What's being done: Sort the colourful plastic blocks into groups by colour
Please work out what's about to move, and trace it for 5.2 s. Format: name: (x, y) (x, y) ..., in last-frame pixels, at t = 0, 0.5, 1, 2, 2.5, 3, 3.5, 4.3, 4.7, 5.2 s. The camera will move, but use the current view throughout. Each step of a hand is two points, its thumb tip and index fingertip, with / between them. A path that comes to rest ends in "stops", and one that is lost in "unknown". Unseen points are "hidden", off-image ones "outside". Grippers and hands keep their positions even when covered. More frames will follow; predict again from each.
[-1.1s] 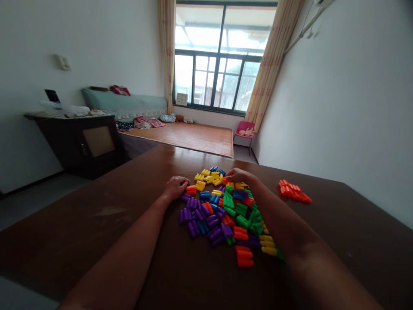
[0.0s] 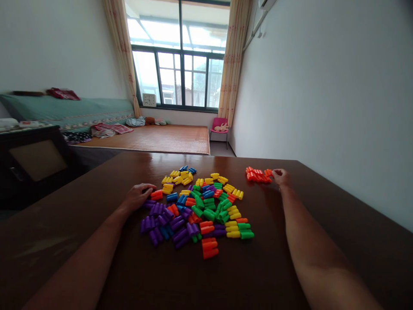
orange block: (268, 173) (274, 180) (274, 180) (274, 181) (274, 181) (274, 181) (274, 181) (274, 181) hidden hidden
orange block: (223, 196) (223, 196) (223, 196) (223, 196) (223, 196) (218, 193) (271, 172) (268, 174) hidden hidden
right hand: (272, 171)/(273, 172) (279, 177)/(278, 179) (259, 169)/(258, 168) (220, 199)/(218, 194) (225, 185)/(223, 186) (220, 190)/(218, 185) (274, 170)/(278, 171) (267, 170)/(267, 169) (238, 192)/(233, 188) (230, 202)/(228, 192)

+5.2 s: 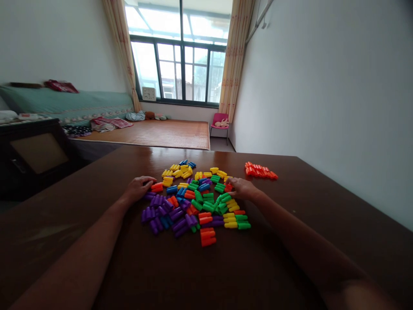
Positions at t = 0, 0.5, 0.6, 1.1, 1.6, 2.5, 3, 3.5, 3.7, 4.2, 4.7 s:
orange block: (228, 187) (229, 189) (231, 188) (228, 185) (275, 160) hidden hidden hidden hidden hidden hidden
orange block: (190, 195) (190, 195) (190, 195) (190, 195) (190, 195) (190, 195) (188, 186) (264, 160) (267, 168) (261, 170) hidden
left hand: (154, 182)/(156, 182) (154, 182)/(156, 182) (154, 182)/(156, 182) (154, 182)/(156, 182) (154, 182)/(156, 182) (153, 182)/(157, 182) (154, 183)/(158, 183) (154, 182)/(157, 182) (154, 182)/(156, 182) (154, 182)/(156, 182) (161, 187)/(163, 184)
right hand: (228, 195)/(227, 186) (229, 197)/(223, 187) (229, 195)/(224, 186) (224, 192)/(222, 185) (271, 160)/(271, 157) (225, 168)/(223, 168) (188, 191)/(186, 188) (260, 162)/(263, 161) (266, 169)/(267, 168) (263, 174)/(258, 170) (256, 166)/(251, 162)

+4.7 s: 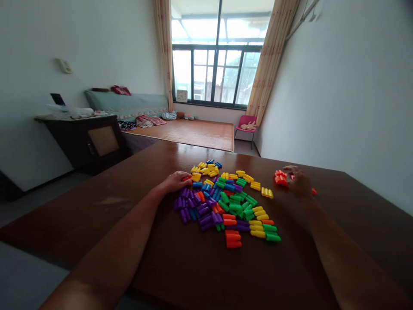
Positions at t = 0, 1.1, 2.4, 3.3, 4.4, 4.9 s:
orange block: (187, 180) (305, 176) hidden hidden hidden hidden
orange block: (228, 194) (228, 194) (230, 192) (308, 186) hidden hidden
orange block: (217, 209) (217, 209) (217, 209) (217, 209) (217, 207) (225, 196)
left hand: (191, 180)/(192, 177) (183, 169)/(183, 166) (184, 176)/(187, 175) stops
right hand: (290, 174)/(284, 170) (300, 174)/(306, 175) (230, 197)/(227, 192) (310, 183)/(314, 187) (219, 213)/(214, 202) (225, 203)/(220, 192)

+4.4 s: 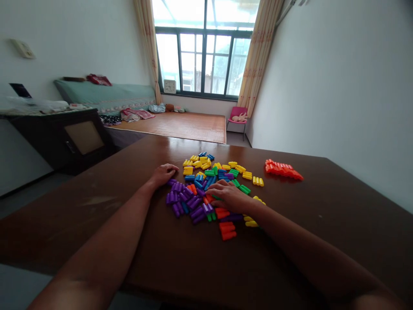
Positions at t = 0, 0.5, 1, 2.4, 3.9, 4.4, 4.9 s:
orange block: (209, 199) (217, 188) (231, 179) hidden hidden hidden hidden
orange block: hidden hidden hidden hidden (294, 154) (286, 160) (280, 162)
right hand: (212, 204)/(206, 195) (218, 194)/(212, 184) (230, 184)/(226, 178) (235, 164)/(231, 160) (289, 155)/(293, 154) (286, 158)/(290, 162) (283, 160)/(285, 163)

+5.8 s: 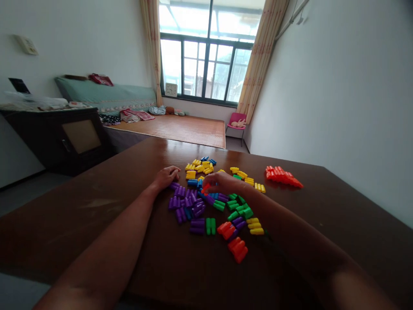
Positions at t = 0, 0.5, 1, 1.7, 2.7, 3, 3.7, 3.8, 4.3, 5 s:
orange block: (206, 188) (288, 164) (290, 164) hidden hidden hidden hidden hidden hidden hidden
orange block: (226, 230) (226, 230) (226, 230) (226, 230) (226, 230) (226, 230) (297, 178) (304, 173) (294, 173) hidden
orange block: (240, 252) (240, 252) (240, 252) (240, 252) (240, 252) (240, 252) (240, 252) (240, 252) (240, 252) (236, 224)
orange block: (235, 245) (235, 245) (235, 245) (235, 245) (235, 245) (235, 245) (235, 245) (235, 245) (235, 245) (232, 218)
right hand: (206, 193)/(204, 190) (286, 163)/(290, 165) (283, 164)/(286, 167) (207, 178)/(201, 177) (260, 215)/(259, 205) (233, 218)/(233, 208) unknown

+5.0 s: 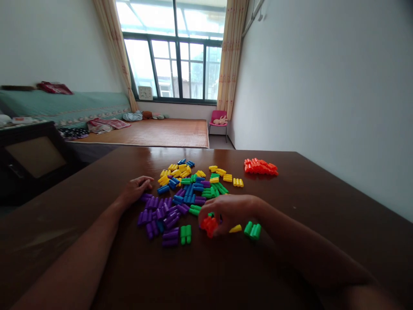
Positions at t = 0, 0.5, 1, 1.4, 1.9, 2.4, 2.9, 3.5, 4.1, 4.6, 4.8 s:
orange block: (206, 223) (235, 178) (228, 185) (227, 184) (267, 163) hidden hidden hidden hidden hidden hidden
single orange peg block: (241, 212) (241, 212) (241, 212) (241, 212) (241, 212) (241, 211) (251, 165) hidden hidden hidden hidden
right hand: (218, 236)/(205, 225) (242, 174)/(239, 170) (230, 183)/(228, 178) (228, 190)/(222, 186) (268, 166)/(266, 158) (244, 205)/(245, 199) (251, 174)/(251, 171) (270, 162)/(272, 165) (201, 190)/(199, 185) (194, 167)/(191, 165) (187, 171)/(188, 168)

